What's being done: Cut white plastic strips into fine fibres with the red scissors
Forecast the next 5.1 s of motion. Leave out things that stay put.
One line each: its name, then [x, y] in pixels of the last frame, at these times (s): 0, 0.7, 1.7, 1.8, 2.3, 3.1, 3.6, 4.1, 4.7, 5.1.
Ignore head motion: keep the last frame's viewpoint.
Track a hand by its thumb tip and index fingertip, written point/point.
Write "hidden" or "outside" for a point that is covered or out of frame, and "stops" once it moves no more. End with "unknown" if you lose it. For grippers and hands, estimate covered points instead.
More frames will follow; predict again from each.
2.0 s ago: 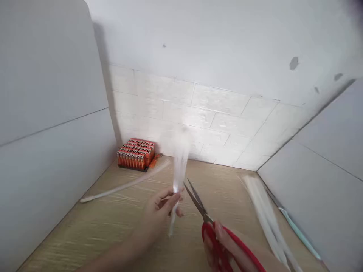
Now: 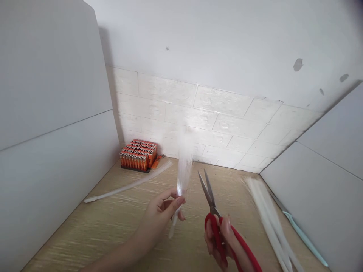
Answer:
red-handled scissors: [216, 215] [209, 224] [204, 220] [205, 219] [211, 217] [209, 216] [209, 215] [213, 215] [213, 214] [218, 209]
white plastic fibre bundle: [181, 187] [186, 186] [190, 193] [188, 191] [190, 192] [195, 195] [194, 195] [189, 190] [198, 197] [195, 193]
left hand: [187, 197]/[184, 198] [191, 200]/[189, 203] [195, 208]/[191, 212] [193, 206]/[189, 209] [195, 206]/[189, 207] [198, 215]/[196, 208] [198, 215]/[195, 206] [193, 207]/[188, 199] [200, 220]/[199, 211] [195, 212]/[193, 203]
right hand: [205, 224]/[202, 235] [203, 237]/[201, 250] [197, 228]/[195, 241] [198, 227]/[196, 240] [204, 224]/[201, 238] [201, 224]/[199, 237] [203, 224]/[199, 234] [209, 224]/[206, 236] [208, 216]/[202, 237] [211, 217]/[207, 227]

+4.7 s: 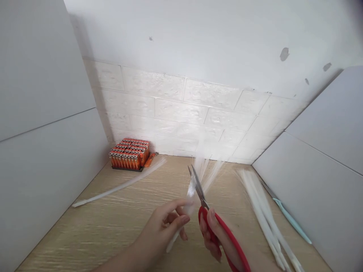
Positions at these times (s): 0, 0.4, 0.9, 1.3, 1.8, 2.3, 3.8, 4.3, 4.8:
red-handled scissors: [206, 208] [211, 202] [210, 204] [210, 203] [221, 197] [223, 198] [226, 192] [216, 199] [216, 197]
white plastic fibre bundle: [191, 193] [187, 189] [192, 192] [197, 196] [190, 190] [185, 188] [191, 193] [194, 195] [201, 198]
left hand: [192, 215]/[193, 206] [188, 208]/[186, 199] [191, 214]/[192, 207] [195, 221]/[196, 217] [188, 210]/[188, 202] [186, 206]/[184, 197] [191, 213]/[191, 205] [192, 215]/[191, 210] [195, 222]/[197, 217]
right hand: [200, 210]/[196, 231] [204, 211]/[201, 221] [204, 211]/[201, 224] [203, 206]/[200, 220] [212, 202]/[206, 213] [212, 203]/[206, 214] [216, 195]/[209, 205] [210, 203]/[204, 216] [210, 201]/[205, 216]

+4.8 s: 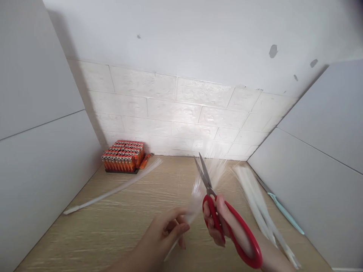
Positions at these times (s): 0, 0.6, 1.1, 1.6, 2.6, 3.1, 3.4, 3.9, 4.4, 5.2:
red-handled scissors: [212, 196] [211, 194] [212, 193] [225, 185] [241, 174] [232, 177] [228, 178] [216, 184] [210, 191] [199, 205]
white plastic fibre bundle: [196, 198] [196, 196] [190, 204] [220, 210] [251, 216] [249, 214] [247, 212] [243, 208] stops
white plastic fibre bundle: [114, 191] [114, 191] [114, 191] [114, 191] hidden hidden [134, 194] [165, 195] [166, 197] [167, 200]
left hand: [191, 222]/[194, 217] [192, 221]/[192, 217] [193, 223]/[188, 223] [192, 225]/[188, 213] unknown
right hand: [205, 201]/[201, 215] [214, 199]/[204, 219] [196, 203]/[195, 202] unknown

